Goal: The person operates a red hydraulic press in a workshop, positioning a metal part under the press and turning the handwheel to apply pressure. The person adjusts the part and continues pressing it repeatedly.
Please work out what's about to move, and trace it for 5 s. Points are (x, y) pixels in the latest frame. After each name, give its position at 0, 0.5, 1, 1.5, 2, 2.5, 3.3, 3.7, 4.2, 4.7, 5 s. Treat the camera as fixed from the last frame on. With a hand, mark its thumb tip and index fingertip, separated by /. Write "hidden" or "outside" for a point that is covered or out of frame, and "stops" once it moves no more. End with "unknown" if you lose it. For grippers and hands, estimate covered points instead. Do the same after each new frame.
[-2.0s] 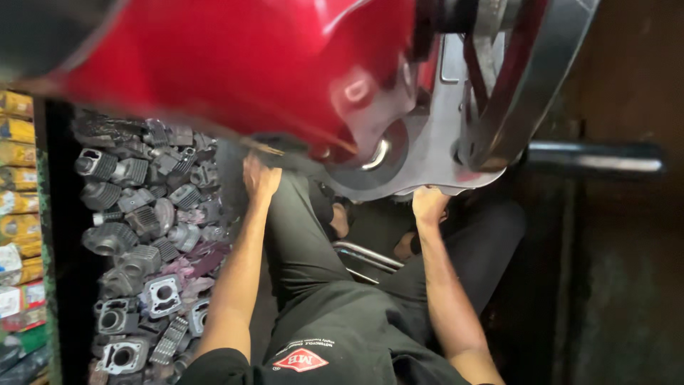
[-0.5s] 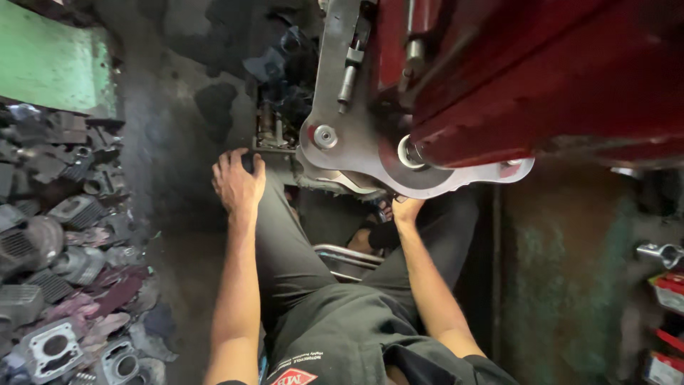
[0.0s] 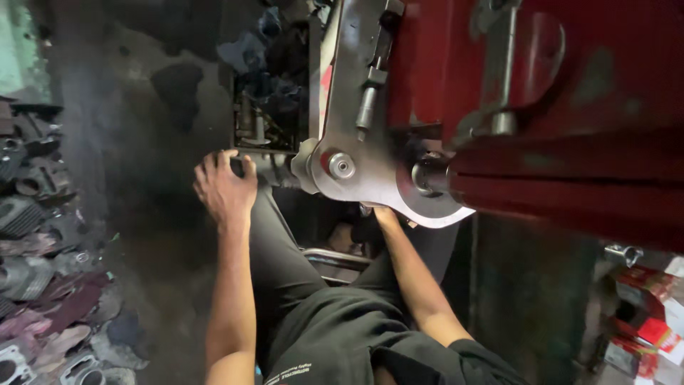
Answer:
left hand: (247, 160)/(234, 155) (247, 158)/(235, 151) (249, 157)/(236, 149) (249, 158)/(238, 153) (246, 164)/(236, 160) (248, 165)/(237, 160) (252, 175)/(234, 165) (374, 279)/(378, 258) (385, 253)/(380, 233) (405, 265)/(413, 239) (316, 220)/(314, 212)
right hand: (358, 176)/(355, 171) (374, 167)/(368, 162) (391, 178)/(384, 171) (392, 172)/(379, 164) (402, 179)/(380, 165) (426, 261)/(405, 222) (414, 255)/(406, 227) (386, 225)/(368, 217) (430, 235)/(432, 212) (395, 226)/(379, 216) (470, 221)/(475, 212)

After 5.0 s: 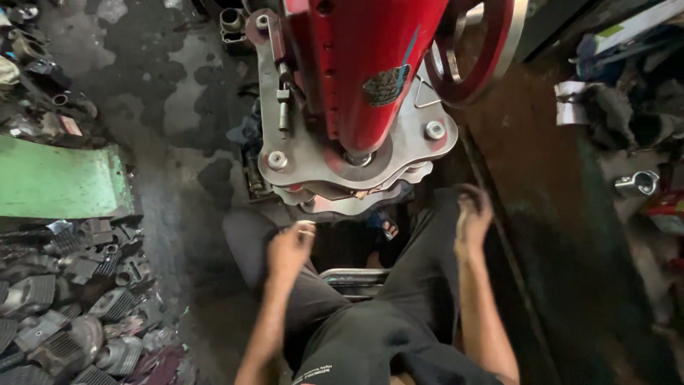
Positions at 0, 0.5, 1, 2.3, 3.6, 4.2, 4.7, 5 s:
left hand: (308, 230)/(307, 225) (242, 197)/(236, 197) stops
right hand: (460, 197)/(461, 186) (442, 179)/(443, 176) stops

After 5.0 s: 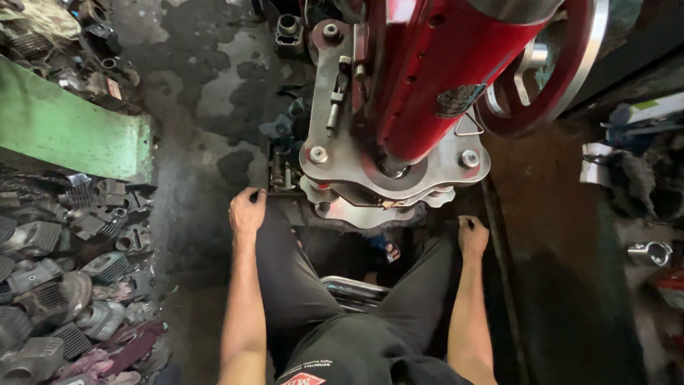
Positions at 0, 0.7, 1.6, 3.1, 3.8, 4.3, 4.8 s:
left hand: (263, 190)/(257, 188) (262, 190)/(257, 189) (314, 157)/(313, 152) (342, 124)/(327, 102) (347, 129)/(334, 110) stops
right hand: (461, 213)/(464, 211) (461, 212)/(466, 210) (496, 168)/(499, 159) (481, 121)/(485, 117) (478, 126)/(487, 121) stops

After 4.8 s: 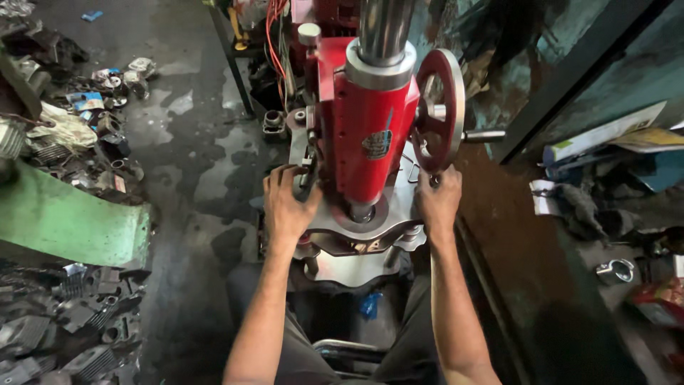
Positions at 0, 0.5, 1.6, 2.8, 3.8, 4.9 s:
left hand: (317, 185)/(301, 169) (313, 181)/(301, 171) (306, 177)/(296, 171) (309, 183)/(304, 184) (307, 182)/(302, 180) (319, 188)/(298, 167)

